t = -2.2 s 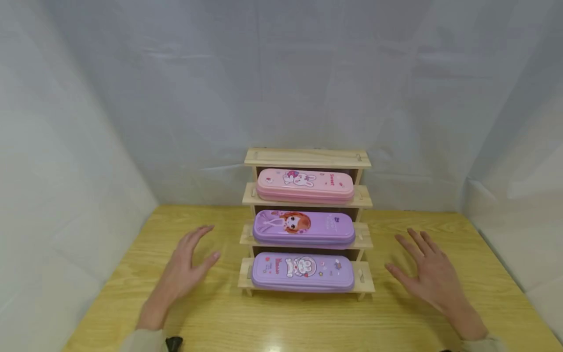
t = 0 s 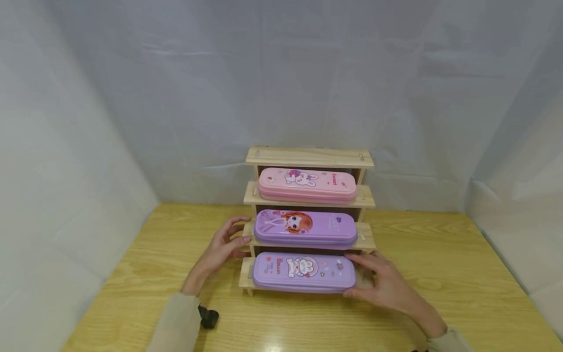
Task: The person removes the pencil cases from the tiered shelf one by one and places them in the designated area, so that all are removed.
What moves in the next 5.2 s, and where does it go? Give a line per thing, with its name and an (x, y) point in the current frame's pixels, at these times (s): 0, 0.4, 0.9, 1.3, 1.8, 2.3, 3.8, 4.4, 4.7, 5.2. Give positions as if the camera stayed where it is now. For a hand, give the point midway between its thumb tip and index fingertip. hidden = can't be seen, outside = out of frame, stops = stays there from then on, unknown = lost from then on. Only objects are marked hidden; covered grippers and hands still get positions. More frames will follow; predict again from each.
lavender bunny pencil case: (304, 271) (306, 271) (318, 275) (332, 276) (353, 279) (372, 278) (429, 271) (430, 251) (427, 241) (420, 233)
right hand: (335, 271) (336, 273) (347, 274) (359, 272) (372, 273) (392, 273) (451, 273) (448, 258) (441, 250) (427, 240)

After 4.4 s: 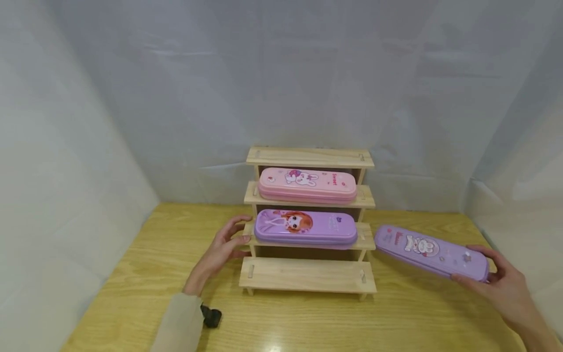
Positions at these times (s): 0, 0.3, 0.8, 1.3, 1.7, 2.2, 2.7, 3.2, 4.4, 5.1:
lavender bunny pencil case: (430, 251) (426, 241) (420, 233) (413, 231) (408, 238) (401, 241) stops
right hand: (448, 258) (441, 250) (427, 240) (423, 241) (413, 254) (402, 260) (401, 262) (400, 245) (349, 230) (336, 229)

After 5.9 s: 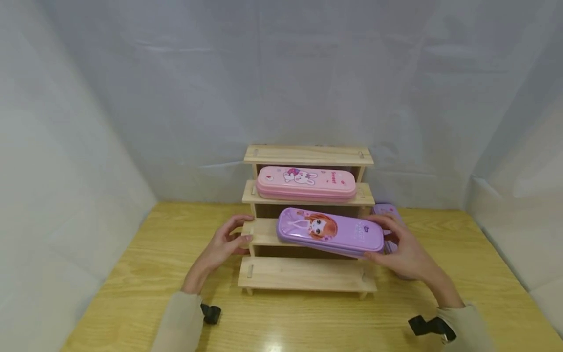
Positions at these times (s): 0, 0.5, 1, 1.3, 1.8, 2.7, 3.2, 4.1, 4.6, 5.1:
purple pencil case with cartoon girl: (331, 231) (344, 234) (352, 239) (357, 242) (370, 245) (400, 244) (419, 246) (453, 236) (457, 240) (452, 239)
right hand: (354, 233) (367, 239) (372, 245) (377, 248) (391, 253) (421, 259) (441, 262) (465, 252) stops

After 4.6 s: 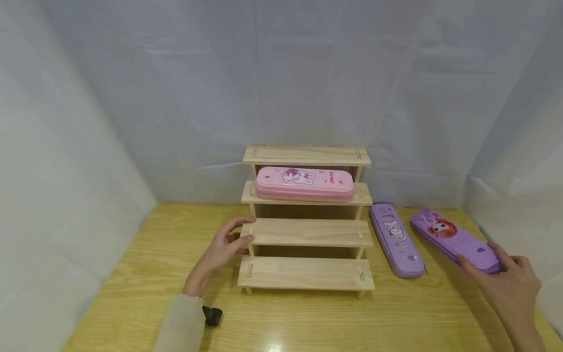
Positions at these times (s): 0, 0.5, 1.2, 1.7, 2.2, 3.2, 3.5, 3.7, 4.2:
purple pencil case with cartoon girl: (454, 239) (449, 238) (439, 238) stops
right hand: (462, 250) (460, 251) (440, 256) (440, 252) (421, 231) (366, 200) (354, 192) (347, 190) (332, 183)

